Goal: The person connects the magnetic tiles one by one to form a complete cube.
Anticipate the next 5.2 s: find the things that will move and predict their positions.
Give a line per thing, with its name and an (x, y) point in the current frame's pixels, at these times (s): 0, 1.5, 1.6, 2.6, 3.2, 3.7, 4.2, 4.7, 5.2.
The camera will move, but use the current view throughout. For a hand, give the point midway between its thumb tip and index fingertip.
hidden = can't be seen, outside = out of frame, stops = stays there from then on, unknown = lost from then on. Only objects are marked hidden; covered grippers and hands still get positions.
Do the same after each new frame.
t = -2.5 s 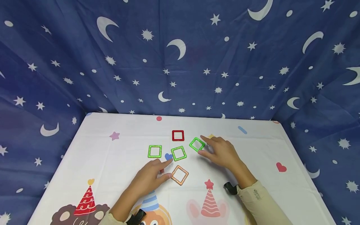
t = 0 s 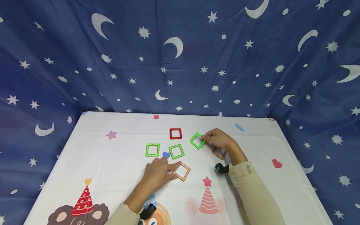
green square magnetic tile: (197, 141) (192, 158) (193, 158) (189, 162) (189, 162) (188, 162) stops
right hand: (202, 139) (195, 157) (195, 158) (192, 163) stops

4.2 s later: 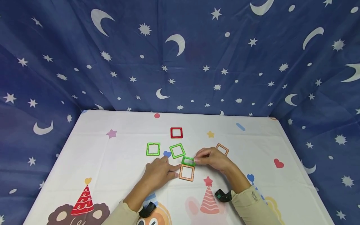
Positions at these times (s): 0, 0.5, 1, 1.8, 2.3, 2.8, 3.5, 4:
right hand: (194, 161) (193, 162) (192, 162) (193, 160) (193, 160) (200, 150) (222, 147) (222, 148)

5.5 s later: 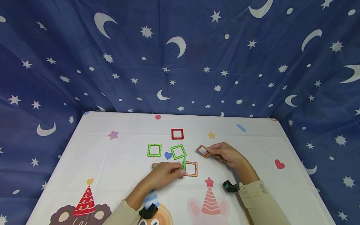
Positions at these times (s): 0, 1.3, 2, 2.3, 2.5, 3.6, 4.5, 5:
green square magnetic tile: (184, 164) (184, 164) (184, 164) (184, 164) (184, 164) (183, 169) (184, 173) (183, 173)
orange square magnetic tile: (204, 151) (194, 158) (192, 158) (191, 158) (191, 158) (188, 159) stops
left hand: (184, 173) (184, 173) (183, 173) (184, 173) (183, 173) (183, 162) stops
right hand: (206, 152) (196, 157) (195, 157) (194, 158) (194, 158) (194, 159) (193, 156) (185, 148)

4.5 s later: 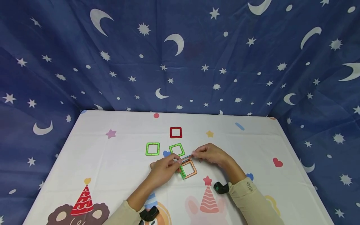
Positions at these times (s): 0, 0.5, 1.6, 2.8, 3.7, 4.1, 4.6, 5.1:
orange square magnetic tile: (188, 169) (188, 170) (189, 169) (183, 162) stops
orange square magnetic tile: (186, 159) (186, 160) (185, 159) (177, 153) stops
green square magnetic tile: (177, 150) (177, 150) (179, 149) (186, 148) (188, 149) (189, 150) (188, 154) (187, 153)
left hand: (181, 162) (182, 161) (181, 162) (176, 158) stops
right hand: (192, 155) (183, 146) (184, 147) (188, 146) (191, 150) (192, 154) (192, 158) (190, 157)

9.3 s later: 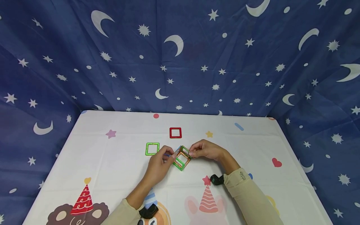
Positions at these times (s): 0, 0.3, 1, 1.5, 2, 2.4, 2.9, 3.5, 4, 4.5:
red square magnetic tile: (175, 133) (175, 133) (175, 133) (175, 133) (175, 133) (175, 133) (175, 133) (175, 133) (177, 136) (184, 136)
right hand: (189, 156) (189, 156) (189, 156) (188, 153) (187, 151) (186, 151) (185, 138) (178, 129) (181, 132) (189, 135)

